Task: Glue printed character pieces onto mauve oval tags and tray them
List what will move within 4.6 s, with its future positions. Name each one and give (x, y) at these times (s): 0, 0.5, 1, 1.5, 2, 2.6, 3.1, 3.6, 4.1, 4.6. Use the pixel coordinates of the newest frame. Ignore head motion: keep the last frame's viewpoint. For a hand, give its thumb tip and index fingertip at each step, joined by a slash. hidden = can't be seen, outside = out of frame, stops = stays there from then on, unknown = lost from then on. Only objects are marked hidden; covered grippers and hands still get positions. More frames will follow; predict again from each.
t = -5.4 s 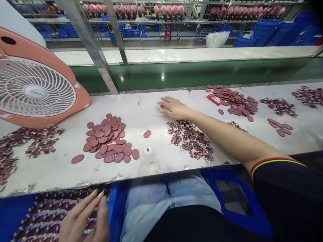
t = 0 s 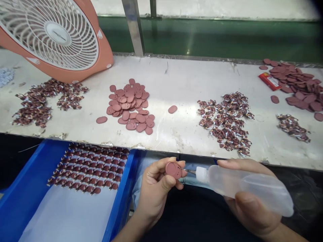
translucent glue bottle with needle tip: hidden (192, 131) (179, 131) stops
mauve oval tag: (174, 170) (158, 166) (161, 166) (175, 177) (174, 184) (173, 182) (171, 181) (168, 182) (168, 198) (164, 192)
printed character piece: hidden hidden (226, 138) (236, 147) (189, 176) (179, 180) (176, 181) (174, 187) (180, 219) (175, 210)
left hand: (175, 177)/(173, 161) (162, 172)/(156, 156) (164, 167)/(157, 154) (173, 177)/(177, 166) (169, 179)/(181, 179) (168, 177)/(177, 184) (166, 174)/(176, 179) (165, 179)/(173, 183) (174, 211)/(172, 190) (167, 201)/(169, 183)

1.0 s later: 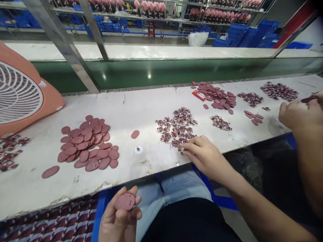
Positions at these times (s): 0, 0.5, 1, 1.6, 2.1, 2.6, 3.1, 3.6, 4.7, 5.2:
mauve oval tag: (125, 202) (134, 211) (134, 219) (135, 218) (132, 218) (129, 221) (135, 237) (131, 232) (122, 222) (118, 221)
printed character piece: (182, 149) (185, 156) (140, 206) (136, 213) (135, 215) (132, 224) outside outside (125, 227) (119, 222)
left hand: (126, 204)/(123, 189) (134, 210)/(142, 195) (130, 215)/(147, 207) (132, 213)/(144, 215) (130, 210)/(143, 210) (127, 217)/(140, 216) outside/(132, 226) outside/(131, 219) (124, 218)/(140, 213) (119, 214)/(135, 211)
right hand: (185, 152)/(178, 148) (187, 158)/(184, 150) (151, 207)/(137, 205) (146, 216)/(141, 215) (146, 214)/(140, 215) (145, 222)/(137, 224) outside outside (140, 226)/(126, 223) (137, 217)/(126, 210)

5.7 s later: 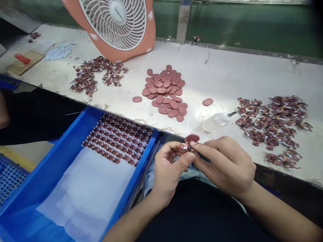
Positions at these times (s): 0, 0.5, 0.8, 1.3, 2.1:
mauve oval tag: (192, 138) (129, 153) (119, 165) (121, 165) (122, 163)
printed character piece: (186, 147) (122, 157) (113, 170) (115, 169) (118, 162)
left hand: (192, 155)/(184, 150) (127, 155)/(127, 155) (118, 168)/(117, 167) (121, 166)/(120, 165) (178, 133)/(172, 115)
right hand: (194, 152)/(194, 146) (191, 171)/(188, 171) (194, 164)/(192, 164) (195, 162)/(193, 162) (207, 126)/(213, 115)

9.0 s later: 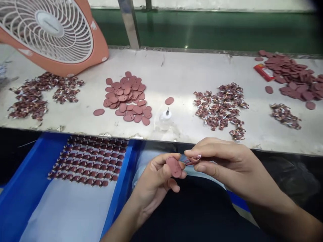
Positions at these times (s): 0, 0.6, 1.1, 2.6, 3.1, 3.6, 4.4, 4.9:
mauve oval tag: (174, 167) (169, 168) (167, 166) (159, 158) (168, 169) (180, 183) (179, 161) (188, 178)
printed character piece: (193, 160) (176, 164) (174, 165) (164, 163) (174, 175) (187, 189) (186, 167) (203, 197)
left hand: (171, 164)/(179, 158) (165, 164)/(177, 165) (164, 163)/(176, 168) (157, 158)/(162, 154) unknown
right hand: (196, 167)/(187, 159) (179, 169)/(171, 166) (178, 170)/(170, 168) (167, 165)/(163, 172) unknown

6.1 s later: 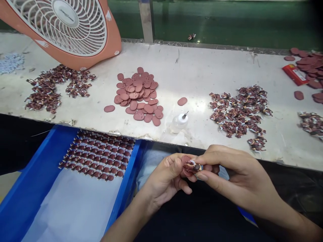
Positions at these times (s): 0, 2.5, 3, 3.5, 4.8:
translucent glue bottle with needle tip: (179, 122) (179, 122) (179, 122) (177, 124) (215, 147)
mauve oval tag: (187, 165) (115, 183) (113, 180) stops
printed character piece: (194, 167) (110, 189) (109, 186) (108, 181) (108, 181)
mauve oval tag: (156, 121) (156, 121) (156, 121) (159, 133) (175, 157)
left hand: (179, 157)/(197, 164) (114, 183)/(115, 183) (131, 154)/(129, 148) (158, 145)/(164, 138) (168, 156)/(180, 155)

